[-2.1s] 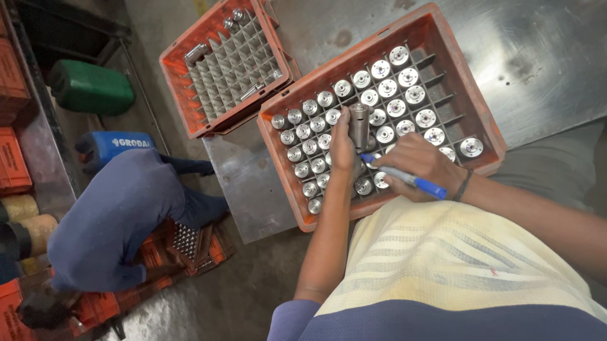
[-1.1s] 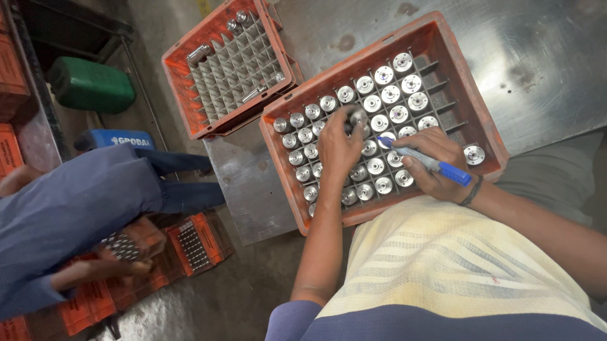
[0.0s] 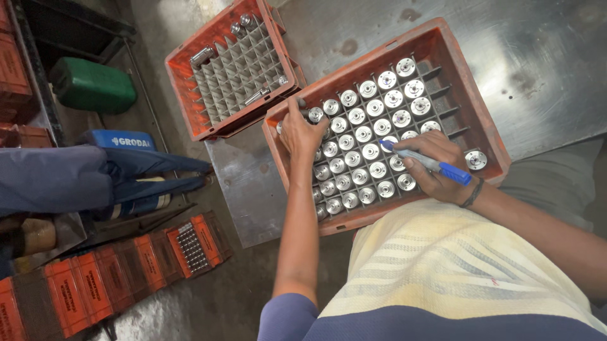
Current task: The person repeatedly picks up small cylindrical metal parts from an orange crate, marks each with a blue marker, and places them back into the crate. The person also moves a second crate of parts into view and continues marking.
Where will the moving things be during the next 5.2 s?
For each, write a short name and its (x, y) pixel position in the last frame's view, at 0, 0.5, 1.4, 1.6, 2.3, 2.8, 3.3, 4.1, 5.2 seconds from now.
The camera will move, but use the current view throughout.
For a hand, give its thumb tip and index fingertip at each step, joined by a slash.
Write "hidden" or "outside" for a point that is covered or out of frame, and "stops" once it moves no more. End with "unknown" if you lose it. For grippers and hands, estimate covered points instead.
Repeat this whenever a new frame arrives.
blue marker: (426, 162) (395, 179) (404, 172) (404, 170) (412, 162) (444, 143) (423, 159) (394, 191) (405, 165)
steel cylindrical part: (315, 115) (346, 140) (310, 121) (316, 114) stops
steel cylindrical part: (299, 123) (299, 123) (299, 123) (299, 123) (376, 166) (395, 191) (349, 157) (346, 146) (301, 120)
left hand: (325, 121)/(302, 105) (333, 127)/(342, 120) (320, 131)/(302, 114) (311, 133)/(289, 120) (358, 129)/(361, 129) (390, 204)/(402, 182) (333, 144)/(349, 137) (330, 131)/(350, 126) (316, 141)/(300, 133)
right hand: (405, 160)/(399, 149) (380, 177)/(371, 165) (383, 171)/(377, 159) (386, 170)/(378, 158) (393, 159)/(386, 146) (424, 138)/(418, 125) (404, 155)/(396, 144) (380, 190)/(367, 180) (386, 165)/(380, 155)

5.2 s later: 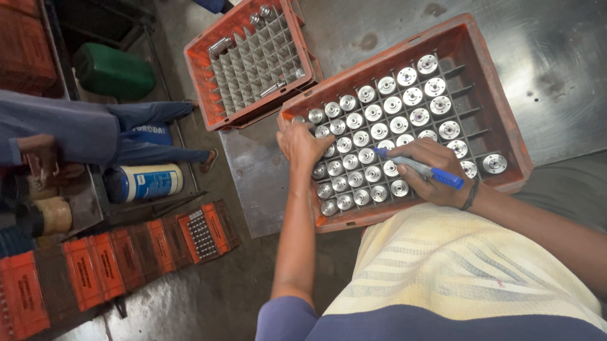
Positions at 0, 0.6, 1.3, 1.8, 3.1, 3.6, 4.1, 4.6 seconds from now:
blue marker: (418, 168) (394, 190) (409, 172) (417, 167) (408, 170) (393, 184) (408, 182) (415, 175)
steel cylindrical part: (322, 133) (350, 146) (317, 141) hidden (320, 134) stops
steel cylindrical part: (338, 126) (338, 126) (338, 126) (315, 130) (337, 128) stops
steel cylindrical part: (344, 144) (344, 144) (344, 144) (344, 144) (339, 148) (348, 152) (354, 156) (343, 147)
left hand: (328, 137)/(312, 128) (333, 132)/(349, 128) (325, 145)/(310, 129) (328, 130)/(318, 116) (349, 155)/(330, 144) (335, 133)/(356, 135) (349, 142)/(354, 137) (340, 170)/(320, 148)
right hand: (399, 167)/(392, 156) (379, 189)/(370, 177) (390, 171)/(383, 159) (396, 165)/(390, 152) (389, 168)/(384, 156) (378, 185)/(369, 173) (388, 181)/(382, 170) (394, 174)/(388, 163)

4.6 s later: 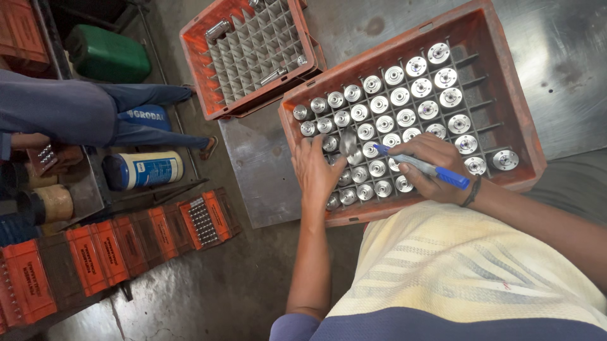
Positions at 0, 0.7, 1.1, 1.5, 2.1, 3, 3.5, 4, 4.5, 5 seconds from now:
blue marker: (422, 166) (430, 160) (405, 180) (409, 178) (413, 171) (404, 192) (406, 180) (416, 167) (403, 169) (403, 181)
steel cylindrical part: (330, 143) (333, 141) (324, 147) (354, 151) (332, 143) stops
steel cylindrical part: (314, 147) (314, 147) (314, 147) (314, 147) (316, 146) (353, 155) (332, 152) (316, 148) stops
steel cylindrical part: (307, 128) (307, 128) (307, 128) (307, 128) (307, 128) (307, 128) (307, 128) (311, 125) (355, 145) (351, 145)
left hand: (344, 160)/(324, 138) (341, 150)/(320, 137) (307, 134)/(322, 128) (341, 133)/(354, 129) (331, 158)/(313, 141) (335, 134)/(362, 133) (332, 133)/(332, 133) (322, 137)/(300, 124) (338, 124)/(362, 123) (347, 133)/(349, 124)
right hand: (400, 165)/(394, 153) (409, 158)/(401, 147) (390, 179)/(380, 166) (388, 180)/(381, 167) (393, 171)/(386, 160) (386, 194)/(375, 185) (387, 182)/(378, 170) (396, 169)/(389, 159) (384, 170)/(377, 156) (386, 182)/(378, 171)

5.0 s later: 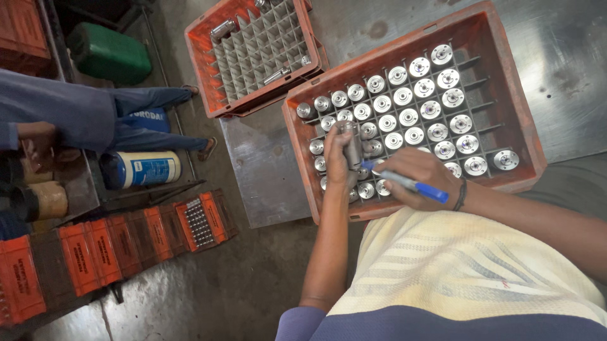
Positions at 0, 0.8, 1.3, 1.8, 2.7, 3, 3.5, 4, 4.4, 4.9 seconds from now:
blue marker: (404, 181) (415, 168) (401, 169) (401, 179) (536, 126) (530, 110) (528, 135) (543, 101) (512, 158) (509, 155)
orange crate full of metal cylinders: (412, 117) (412, 117) (412, 117) (412, 117) (394, 125) (391, 127) (378, 132) (375, 133) (385, 127) (385, 127)
steel cylindrical part: (352, 145) (311, 128) stops
steel cylindrical part: (304, 110) (301, 111) (354, 138) (349, 142) (302, 110) stops
steel cylindrical part: (437, 132) (437, 132) (437, 132) (437, 132) (437, 132) (437, 132) (437, 132) (435, 132) (447, 132) (456, 132)
left hand: (348, 134)/(350, 125) (305, 118)/(289, 103) (336, 122)/(352, 119) (338, 128)/(346, 118) (379, 146)/(371, 138) (418, 156)/(410, 146) (429, 151)/(397, 134) (419, 148)/(399, 140) (394, 127)/(415, 121) (417, 126)/(415, 120)
right hand: (387, 182)/(379, 170) (395, 168)/(388, 159) (383, 167)/(375, 154) (384, 181)/(376, 170) (512, 115)/(506, 100) (505, 103)/(489, 93) (506, 135)/(488, 129) (518, 104)/(495, 99) (490, 159)/(478, 149) (483, 159)/(472, 154)

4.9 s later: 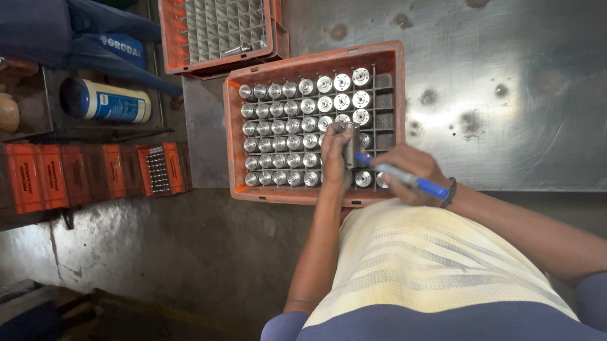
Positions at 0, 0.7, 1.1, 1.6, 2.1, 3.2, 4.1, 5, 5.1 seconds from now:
blue marker: (402, 175) (426, 157) (404, 177) (402, 173) (424, 160) (407, 166) (416, 164) stops
steel cylindrical part: (363, 140) (363, 140) (347, 135) (355, 143) (363, 142) stops
steel cylindrical part: (342, 120) (342, 120) (342, 121) (342, 121) (342, 122) (354, 139) hidden hidden hidden
steel cylindrical part: (360, 117) (360, 117) (360, 117) (360, 117) (360, 117) (360, 117) (341, 111) (351, 121) (352, 123)
left hand: (347, 131)/(349, 126) (369, 151)/(353, 132) (334, 117)/(348, 107) (355, 125)/(352, 117) (360, 144)/(347, 129) (352, 123)/(355, 118) (340, 113)/(334, 97) (357, 125)/(345, 116) (357, 127)/(348, 112)
right hand: (382, 173)/(376, 167) (404, 151)/(398, 140) (387, 171)/(382, 164) (385, 172)/(378, 166) (402, 156)/(397, 145) (386, 164)/(381, 153) (396, 154)/(390, 148) stops

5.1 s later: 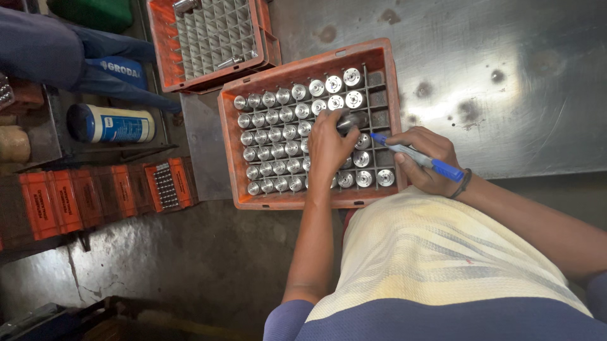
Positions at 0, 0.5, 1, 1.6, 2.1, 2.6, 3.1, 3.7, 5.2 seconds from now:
blue marker: (416, 156) (414, 154) (395, 164) (403, 158) (411, 153) (420, 149) (405, 161) (412, 153) (405, 156)
steel cylindrical part: (336, 103) (334, 104) (350, 130) (330, 113) (331, 110) (333, 107) stops
steel cylindrical part: (354, 99) (354, 99) (354, 99) (354, 99) (349, 97) (334, 98) (358, 125) (348, 104) (353, 99)
steel cylindrical part: (334, 84) (334, 84) (334, 84) (334, 84) (334, 84) (334, 84) (334, 84) (334, 84) (354, 127)
left hand: (356, 127)/(345, 112) (342, 111)/(324, 99) (335, 113)/(353, 108) (342, 110)/(332, 108) (348, 93)/(339, 93) (342, 99)/(329, 84) (344, 103)/(368, 104) (357, 112)/(344, 93) (352, 110)/(352, 104)
right hand: (395, 154)/(390, 142) (396, 152)/(391, 140) (375, 158)/(372, 154) (382, 158)/(379, 146) (391, 152)/(386, 139) (399, 146)/(394, 134) (387, 158)/(381, 148) (394, 150)/(389, 137) (384, 155)/(381, 144)

